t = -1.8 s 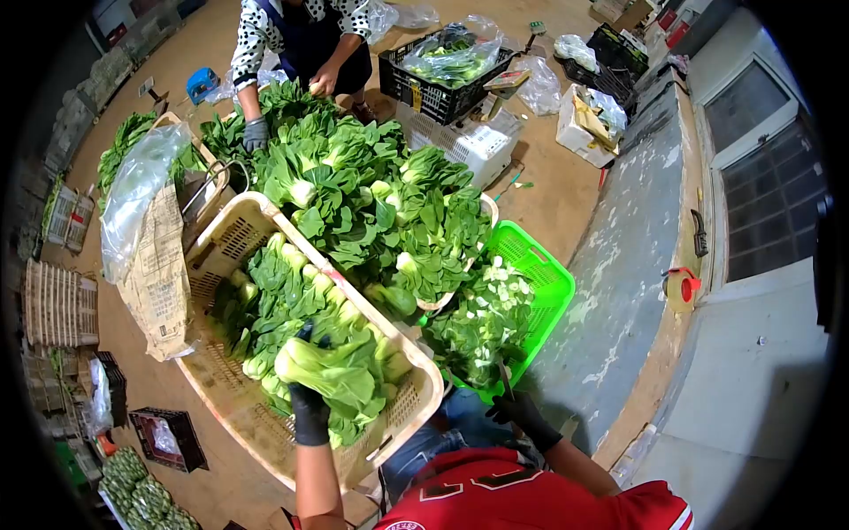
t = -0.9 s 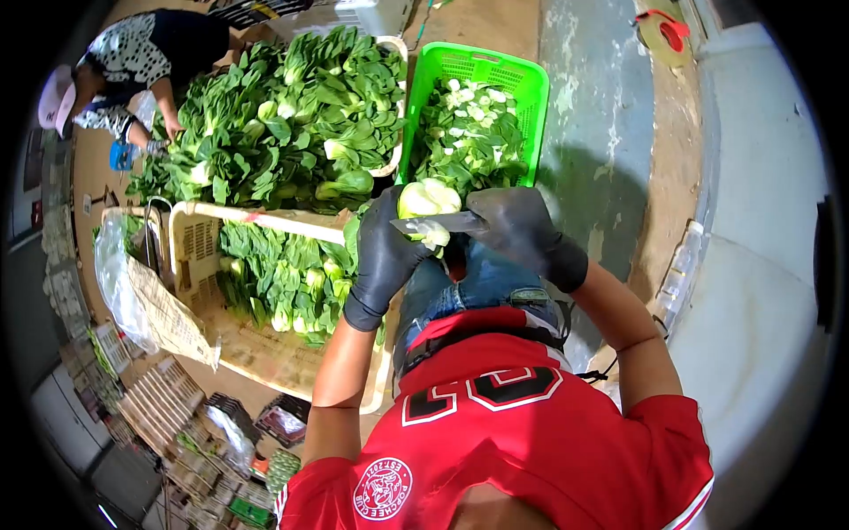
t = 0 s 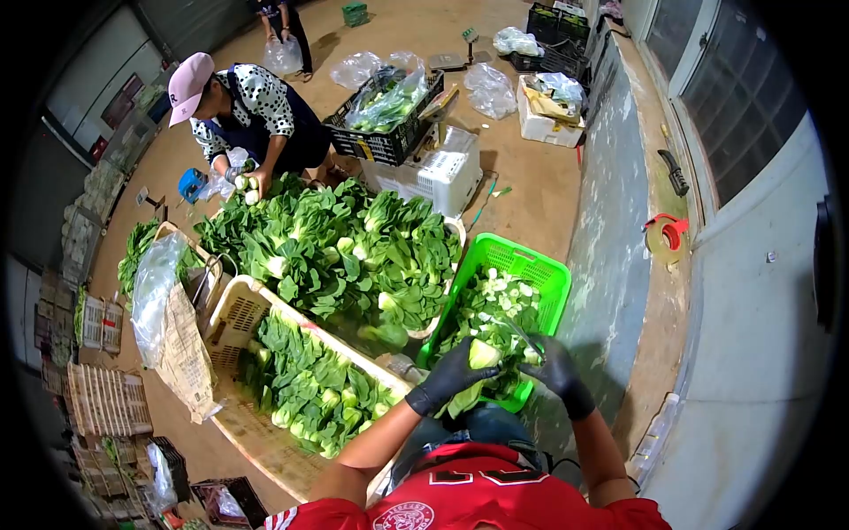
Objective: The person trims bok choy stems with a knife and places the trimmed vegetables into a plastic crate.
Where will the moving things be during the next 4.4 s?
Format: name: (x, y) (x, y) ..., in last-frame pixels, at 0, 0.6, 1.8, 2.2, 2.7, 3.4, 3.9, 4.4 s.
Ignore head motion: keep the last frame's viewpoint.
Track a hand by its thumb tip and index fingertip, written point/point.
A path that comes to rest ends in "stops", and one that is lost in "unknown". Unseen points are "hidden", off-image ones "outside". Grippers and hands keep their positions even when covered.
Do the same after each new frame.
knife with wooden handle: (529, 342) (523, 326) (252, 300) (447, 332) (384, 393) (530, 357) (509, 348) (520, 327)
bok choy: (475, 367) (498, 363) hidden hidden hidden hidden hidden hidden
bok choy: hidden hidden (266, 378) (292, 352) (250, 379) (510, 344) (502, 351) (511, 349)
left hand: (498, 373)/(478, 336) (487, 366)/(479, 340) (327, 423)/(319, 417) (346, 352)/(339, 342) (346, 394)/(325, 375) (509, 383)/(499, 357) (492, 364)/(483, 351) (510, 354)/(508, 334)
right hand: (520, 366)/(532, 338) (523, 355)/(534, 330) (250, 311)/(251, 308) (440, 332)/(442, 339) (390, 391)/(394, 386) (510, 390)/(516, 362) (498, 373)/(503, 346) (528, 346)/(512, 345)

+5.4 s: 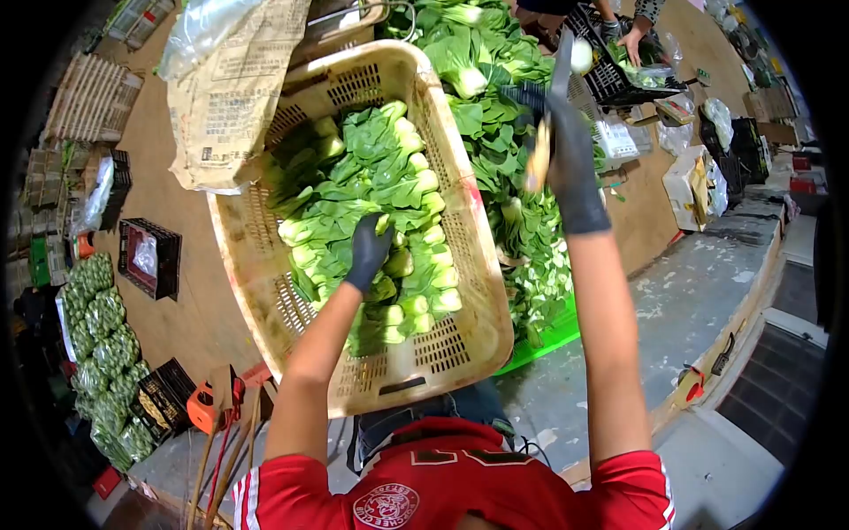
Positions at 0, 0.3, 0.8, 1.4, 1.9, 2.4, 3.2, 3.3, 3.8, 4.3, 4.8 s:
knife with wooden handle: (554, 99) (568, 292) (543, 325) (602, 397) (612, 394) (628, 376) (587, 26) outside (595, 256) (544, 348) (572, 375)
bok choy: (402, 166) (398, 143) (433, 209) (601, 391) (592, 399) (605, 391) outside outside hidden hidden hidden
bok choy: hidden hidden hidden hidden hidden hidden (405, 182) (405, 182) (411, 168) (503, 320) (593, 393)
left hand: (391, 227)/(380, 213) (422, 154)/(411, 140) (445, 211)/(426, 180) (586, 392)/(606, 368) (590, 404)/(597, 365) (606, 394)/(607, 363) (411, 216)/(407, 199) (405, 182)/(404, 168) (428, 179)/(421, 151) (521, 338)/(511, 292) (592, 404)/(609, 375)
right hand: (544, 107)/(534, 100) (558, 297)/(549, 296) (536, 335)/(541, 333) (604, 398)/(608, 395) (597, 402)/(609, 389) (610, 380)/(625, 369) outside/(569, 5) outside (588, 257)/(577, 257) (546, 354)/(553, 355) (564, 384)/(567, 384)

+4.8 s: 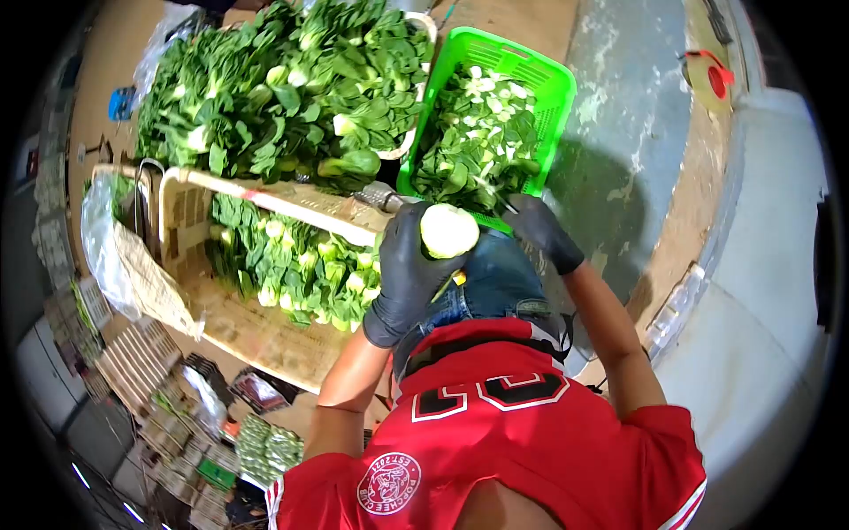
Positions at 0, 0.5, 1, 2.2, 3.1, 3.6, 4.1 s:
knife with wooden handle: (501, 200) (477, 150) (267, 148) (332, 256) (524, 191) (524, 182) (460, 161)
bok choy: (444, 236) (429, 240) (282, 203) hidden hidden hidden hidden
bok choy: hidden hidden hidden (298, 258) (470, 236) (455, 241) (415, 262)
left hand: (466, 246)/(433, 203) (443, 230)/(452, 203) (271, 245)/(265, 225) (315, 270)/(285, 245) (482, 253)/(464, 206) (474, 254)/(452, 209) (416, 231)/(435, 224)
right hand: (500, 219)/(508, 213) (475, 198)/(471, 174) (255, 177)/(264, 153) (335, 253)/(349, 244) (518, 202)/(527, 203) (518, 193)/(522, 192) (466, 202)/(463, 196)

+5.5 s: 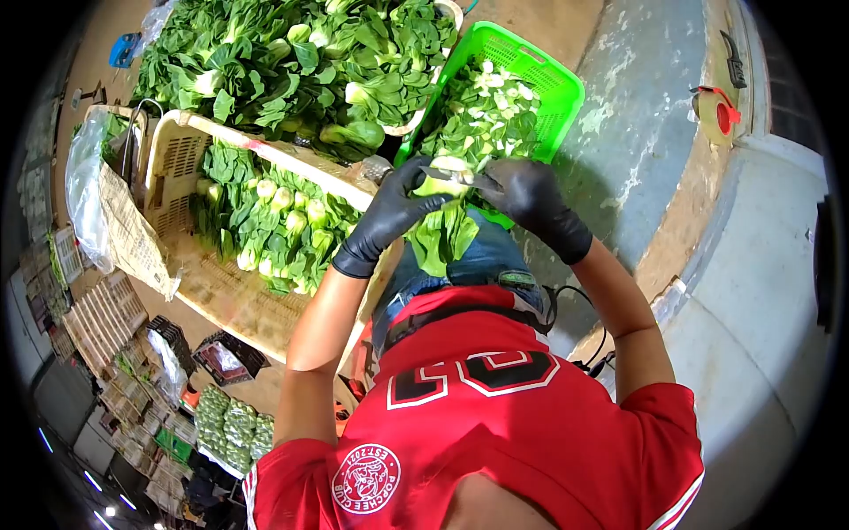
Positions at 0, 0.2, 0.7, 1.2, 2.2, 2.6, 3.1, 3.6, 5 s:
knife with wooden handle: (467, 179) (498, 169) (484, 149) (450, 184) (444, 166) (468, 164) (499, 215) (547, 182) (593, 177)
bok choy: (443, 209) (443, 212) (133, 119) hidden hidden hidden hidden hidden hidden
bok choy: hidden hidden hidden (255, 175) (194, 243) (275, 206) (473, 198) (498, 203) (539, 212)
left hand: (449, 200)/(441, 164) (436, 214)/(425, 173) (119, 167)/(135, 144) (269, 161)/(264, 155) (183, 267)/(167, 248) (268, 219)/(256, 170) (492, 228)/(462, 160) (510, 220)/(496, 157) (564, 217)/(550, 165)
right hand: (482, 183)/(496, 182) (492, 184)/(494, 180) (482, 168)/(490, 179) (450, 200)/(453, 208) (446, 183)/(448, 191) (462, 184)/(477, 183) (504, 214)/(522, 212) (544, 194)/(548, 200) (566, 200)/(562, 187)

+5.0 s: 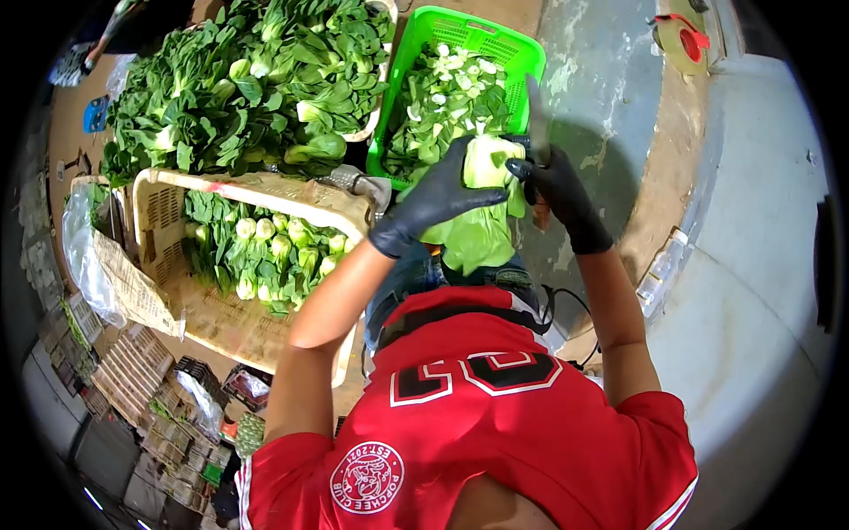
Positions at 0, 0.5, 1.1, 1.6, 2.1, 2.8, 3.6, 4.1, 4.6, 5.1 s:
knife with wooden handle: (539, 139) (496, 112) (454, 114) (471, 160) (343, 163) (479, 133) (463, 138) (499, 137) (483, 152) (464, 159)
bok choy: (483, 192) (331, 209) hidden hidden hidden hidden hidden hidden hidden hidden
bok choy: hidden hidden (179, 215) (199, 189) (218, 244) (403, 179) (435, 176) (494, 207) (437, 199) (404, 218)
left hand: (506, 191)/(484, 138) (306, 182)/(325, 153) (180, 225)/(176, 226) (196, 174)/(188, 180) (195, 253)/(211, 229) (417, 195)/(391, 141) (450, 157)/(423, 138) (442, 163)/(456, 158) (442, 198)/(439, 163) (410, 234)/(390, 187)
right hand: (510, 171)/(509, 158) (494, 129)/(499, 126) (452, 126)/(457, 115) (467, 177)/(473, 175) (343, 187)/(349, 180) (480, 147)/(494, 152) (445, 185)/(454, 132) (504, 183)/(479, 151) (481, 174)/(495, 163) (475, 170)/(487, 176)

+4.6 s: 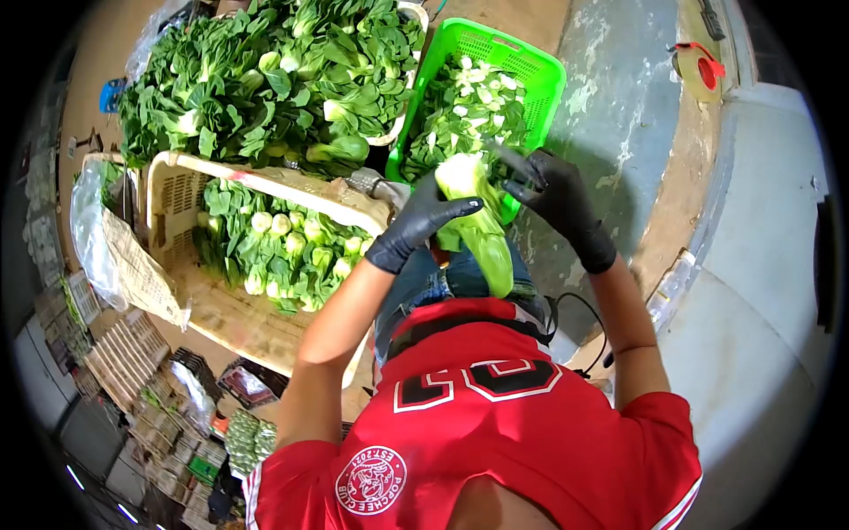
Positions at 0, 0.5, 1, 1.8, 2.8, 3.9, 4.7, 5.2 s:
knife with wooden handle: (517, 164) (492, 170) (495, 172) (465, 183) (527, 155) (518, 110) (486, 125) (472, 132)
bok choy: (471, 205) (437, 222) (130, 128) hidden hidden hidden hidden hidden
bok choy: hidden hidden hidden (219, 186) (467, 179) (471, 174) (352, 157) hidden
left hand: (478, 204)/(474, 171) (443, 237)/(426, 190) (109, 169)/(124, 151) (226, 182)/(207, 181) (485, 213)/(455, 147) (444, 155)/(450, 141) (309, 171)/(306, 147) (110, 208)/(108, 201)
right hand: (514, 185)/(527, 175) (501, 182)/(512, 189) (496, 189)/(509, 200) (457, 197)/(470, 208) (528, 174)/(535, 173) (502, 137)/(498, 127) (511, 142)/(509, 141) (472, 152)/(484, 156)

